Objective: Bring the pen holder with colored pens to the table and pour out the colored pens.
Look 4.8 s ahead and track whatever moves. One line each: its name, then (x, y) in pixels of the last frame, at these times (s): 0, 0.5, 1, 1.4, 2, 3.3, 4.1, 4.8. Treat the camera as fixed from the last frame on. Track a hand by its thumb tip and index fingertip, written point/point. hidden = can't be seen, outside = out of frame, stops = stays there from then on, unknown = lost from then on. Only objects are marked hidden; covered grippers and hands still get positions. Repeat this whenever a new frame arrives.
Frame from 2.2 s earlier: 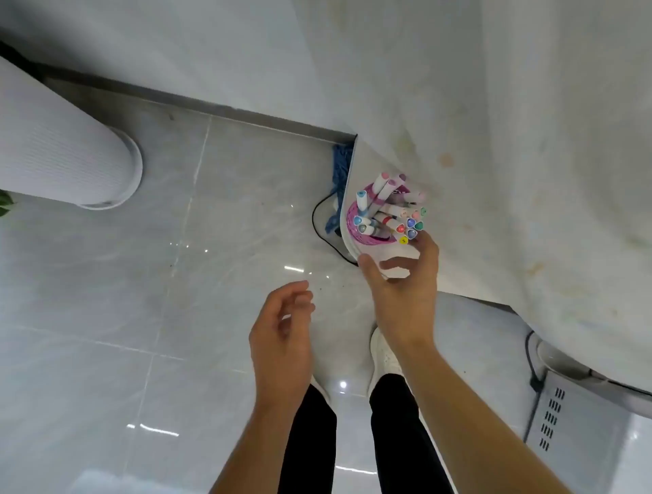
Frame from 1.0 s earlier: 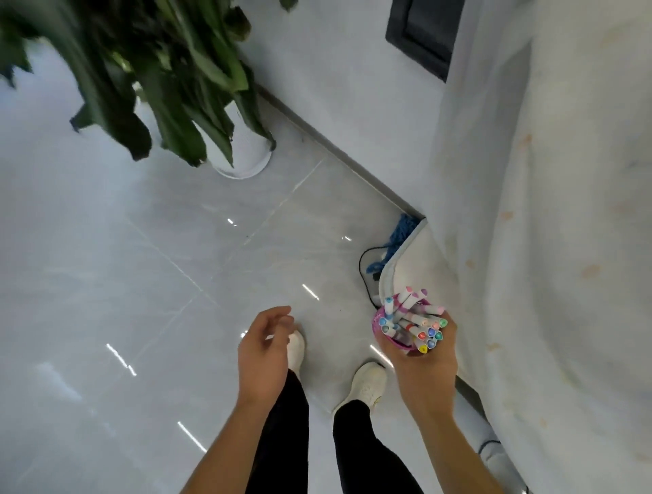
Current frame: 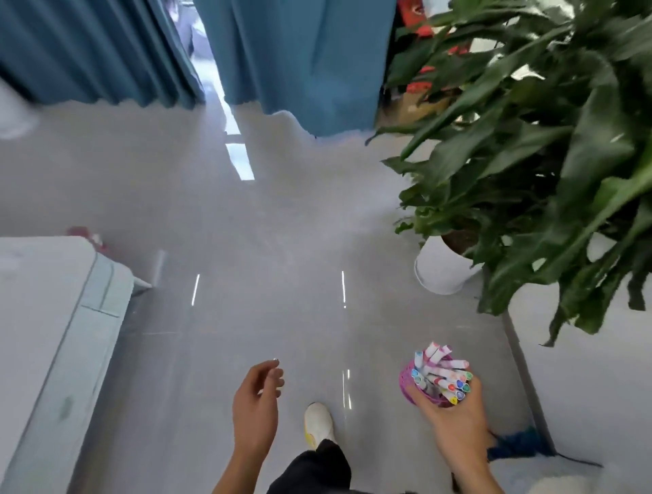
pink pen holder: (430, 384) (360, 265) (322, 177) (267, 141) (189, 87) (69, 51) outside outside
bunch of white colored markers: (442, 374) (365, 249) (322, 161) (264, 125) (183, 70) (58, 38) outside outside
left hand: (275, 374)/(283, 364) (224, 306)/(229, 296) (207, 229)/(210, 221) (160, 199)/(162, 192) (108, 150)/(110, 146) (7, 98)/(7, 95) outside outside
right hand: (406, 385)/(447, 367) (341, 272)/(369, 246) (308, 185)/(325, 160) (253, 147)/(268, 123) (179, 94)/(185, 71) (59, 56)/(64, 41) outside outside

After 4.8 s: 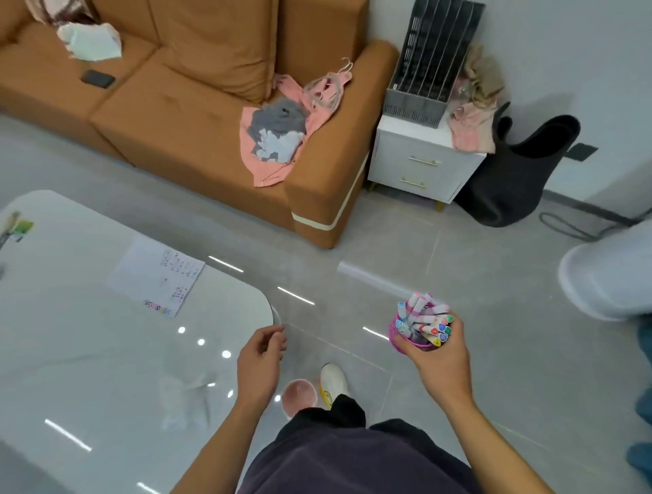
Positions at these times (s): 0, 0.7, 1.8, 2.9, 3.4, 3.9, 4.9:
pink pen holder: (419, 331) (339, 181) (170, 115) (60, 157) (55, 193) (63, 199) (173, 282)
bunch of white colored markers: (425, 320) (339, 172) (165, 110) (50, 155) (46, 195) (57, 202) (170, 285)
left hand: (278, 336)/(285, 329) (243, 257)/(245, 249) (131, 200)/(129, 194) (110, 234)/(101, 232) (127, 247)/(118, 247) (142, 228)/(135, 231) (207, 297)/(204, 303)
right hand: (393, 338)/(429, 311) (327, 199)/(341, 170) (163, 129)/(164, 109) (75, 168)/(45, 156) (75, 198)/(40, 200) (89, 197)/(44, 207) (190, 275)/(161, 293)

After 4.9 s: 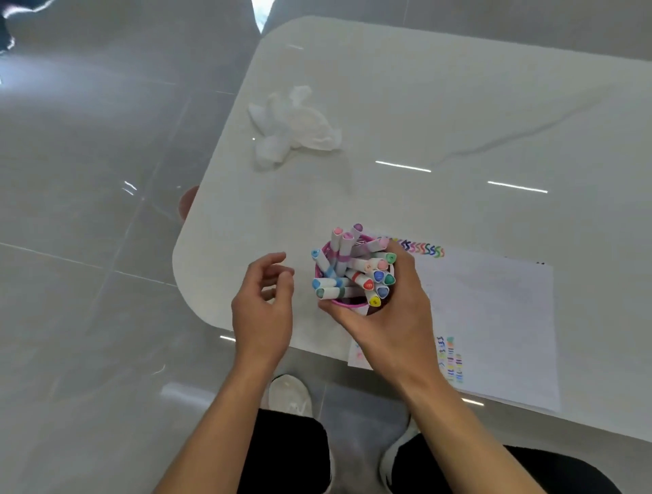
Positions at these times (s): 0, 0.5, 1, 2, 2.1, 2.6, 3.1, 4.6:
pink pen holder: (351, 275) (308, 272) (311, 264) (294, 280) (295, 280) (300, 277) (299, 252) (278, 233)
bunch of white colored markers: (356, 267) (309, 263) (311, 250) (285, 247) (288, 249) (298, 250) (336, 239) (343, 261)
left hand: (286, 273)/(286, 256) (278, 271)/(281, 255) (284, 275)/(283, 252) (323, 286)/(294, 253) (325, 288)/(294, 250) (327, 292)/(298, 254) (314, 281)/(286, 243) (304, 261)/(255, 221)
right hand: (317, 303)/(369, 241) (276, 289)/(320, 243) (281, 292)/(328, 236) (264, 250)/(290, 229) (273, 247)/(290, 230) (288, 240)/(297, 233) (379, 178)/(381, 191) (382, 224)/(383, 232)

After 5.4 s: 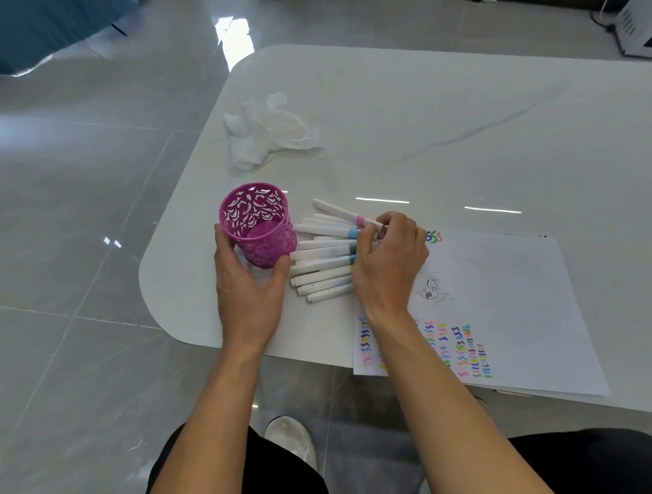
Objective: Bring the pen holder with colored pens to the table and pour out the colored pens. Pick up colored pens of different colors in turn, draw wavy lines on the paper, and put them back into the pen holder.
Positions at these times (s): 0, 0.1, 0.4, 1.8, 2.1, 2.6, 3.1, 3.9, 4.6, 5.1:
bunch of white colored markers: (334, 253) (334, 252) (339, 252) (352, 247) stops
white marker with teal band: hidden hidden hidden (374, 285) (374, 291) (436, 262) (461, 268) (466, 280) (478, 280) (502, 282)
white marker with yellow band: (326, 274) (326, 274) (335, 274) hidden hidden (357, 275) stops
left hand: (291, 253)/(225, 216) (289, 255)/(221, 220) (279, 262)/(224, 237) (371, 291)/(369, 272) (369, 297)/(372, 277) (436, 265)/(436, 241) (443, 254)/(449, 245) (439, 270)/(449, 273) (445, 270)/(448, 263) (469, 281)/(471, 273)
right hand: (372, 222)/(378, 224) (373, 224)/(378, 220) (394, 228)/(385, 219) (438, 290)/(433, 279) (437, 289)/(432, 279) (450, 255)/(443, 251) (448, 269)/(444, 260) (448, 268)/(453, 285) (485, 263)/(486, 286) (514, 270)/(509, 287)

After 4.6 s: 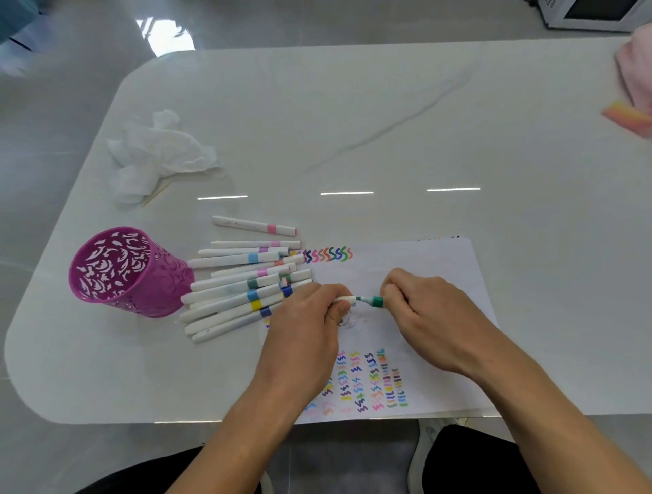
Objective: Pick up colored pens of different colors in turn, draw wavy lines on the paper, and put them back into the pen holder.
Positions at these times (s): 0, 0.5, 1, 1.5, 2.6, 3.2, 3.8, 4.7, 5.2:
white marker with teal band: (383, 303) (414, 296) (413, 270) (430, 266) (421, 265) (422, 268) (435, 265) (438, 283) (430, 281)
left hand: (346, 298)/(352, 287) (373, 306)/(379, 293) (373, 318)/(377, 307) (372, 319)/(378, 307) (368, 323)/(372, 310) (372, 318)/(375, 304) (363, 323)/(365, 307) (352, 276)/(362, 266) (352, 276)/(374, 266)
right hand: (386, 284)/(393, 307) (423, 283)/(422, 301) (409, 268)/(402, 259) (394, 250)/(401, 248) (396, 253)/(410, 257) (396, 258)/(412, 262) (411, 252)/(418, 248) (408, 270)/(398, 269) (397, 273)/(396, 274)

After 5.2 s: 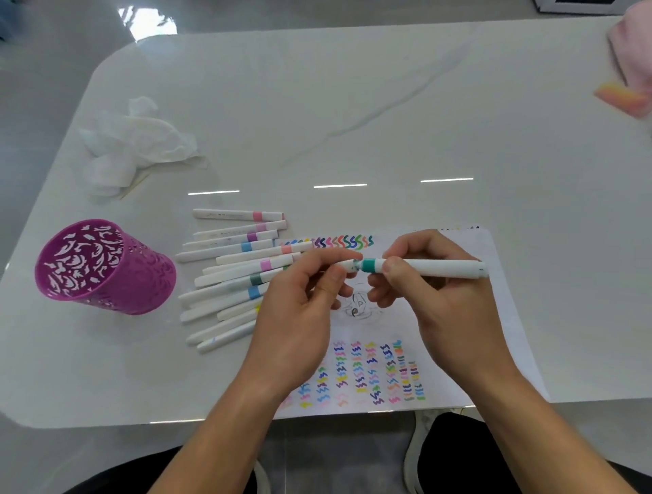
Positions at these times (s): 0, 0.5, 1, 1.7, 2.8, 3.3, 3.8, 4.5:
white marker with teal band: (421, 268) (394, 270) (371, 262) (112, 233) (98, 269) stops
white marker with yellow band: (228, 325) (228, 325) (228, 325) (228, 325) (228, 325) hidden hidden (321, 269)
left hand: (340, 265)/(362, 255) (326, 273)/(349, 271) (328, 265)/(334, 256) (126, 233)/(109, 197) (126, 257)/(80, 219) (271, 315)/(276, 292) (296, 324)/(291, 311) (317, 275)/(332, 220)
right hand: (386, 260)/(385, 262) (364, 270)/(366, 274) (355, 260)/(346, 255) (353, 269)/(353, 268) (352, 273)/(358, 257) (354, 276)/(355, 265) (356, 281)/(356, 276) (343, 283)/(334, 279)

